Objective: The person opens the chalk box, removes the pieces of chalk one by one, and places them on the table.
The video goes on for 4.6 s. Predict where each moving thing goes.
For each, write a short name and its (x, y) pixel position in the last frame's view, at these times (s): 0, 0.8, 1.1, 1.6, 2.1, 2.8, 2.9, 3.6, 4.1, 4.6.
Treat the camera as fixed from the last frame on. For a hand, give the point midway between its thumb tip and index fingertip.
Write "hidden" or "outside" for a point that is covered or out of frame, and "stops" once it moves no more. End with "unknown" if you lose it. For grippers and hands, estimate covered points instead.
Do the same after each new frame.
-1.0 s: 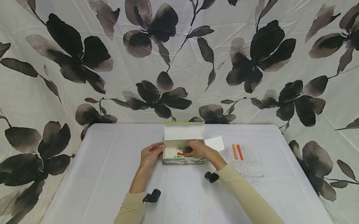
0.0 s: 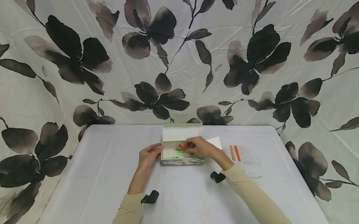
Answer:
red chalk stick: (185, 148) (201, 139) (209, 138) (224, 135) (234, 141) (243, 152) (243, 153) stops
right hand: (180, 150) (196, 140) (204, 138) (219, 136) (229, 141) (237, 150) (238, 151) (237, 153) (237, 145) (228, 137)

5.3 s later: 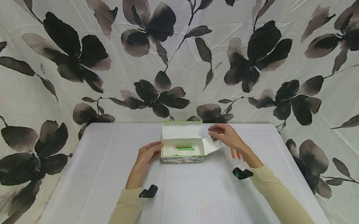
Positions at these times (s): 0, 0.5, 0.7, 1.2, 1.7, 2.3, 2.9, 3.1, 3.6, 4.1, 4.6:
pale yellow chalk stick: hidden hidden hidden hidden hidden hidden (179, 152) (180, 152) (191, 145) (204, 137) (220, 134)
right hand: (204, 132) (189, 138) (185, 141) (179, 152) (178, 154) (177, 154) (177, 155) (176, 152) (184, 143) (197, 134) (215, 131)

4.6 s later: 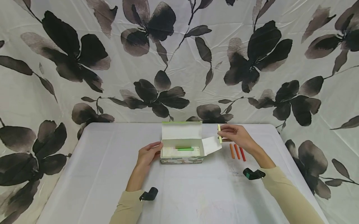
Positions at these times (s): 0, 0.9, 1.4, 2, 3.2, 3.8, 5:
pale yellow chalk stick: (220, 134) (243, 145) (248, 153) stops
right hand: (214, 131) (237, 141) (242, 149) (241, 150) (222, 132) (202, 134) (176, 153)

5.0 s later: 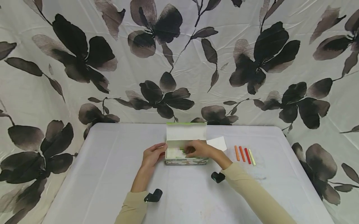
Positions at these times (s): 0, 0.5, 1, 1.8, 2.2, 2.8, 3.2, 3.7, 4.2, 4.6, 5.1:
green chalk stick: hidden hidden (185, 155) (200, 142) (210, 140) (229, 138) (241, 141) (252, 147) (259, 155) stops
right hand: (181, 154) (181, 157) (182, 155) (194, 142) (203, 138) (222, 136) (234, 140) (246, 146) (252, 153) (251, 156) (251, 148)

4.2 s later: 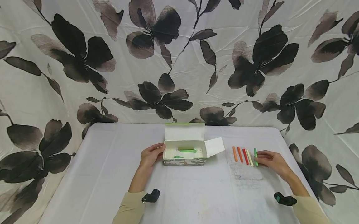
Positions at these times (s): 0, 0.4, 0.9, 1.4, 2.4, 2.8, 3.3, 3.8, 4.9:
right hand: (250, 155) (249, 157) (249, 150) (241, 140) (211, 133) (199, 135) (187, 144) (180, 154) (180, 154)

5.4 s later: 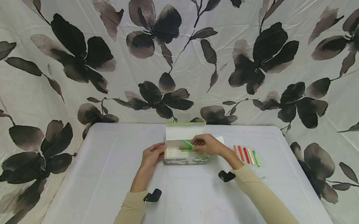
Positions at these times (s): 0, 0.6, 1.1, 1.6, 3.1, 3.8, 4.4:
green chalk stick: (190, 144) (206, 138) (223, 137) (235, 147) (234, 169) stops
right hand: (186, 146) (202, 140) (219, 141) (230, 147) (229, 169) (231, 152) (222, 139)

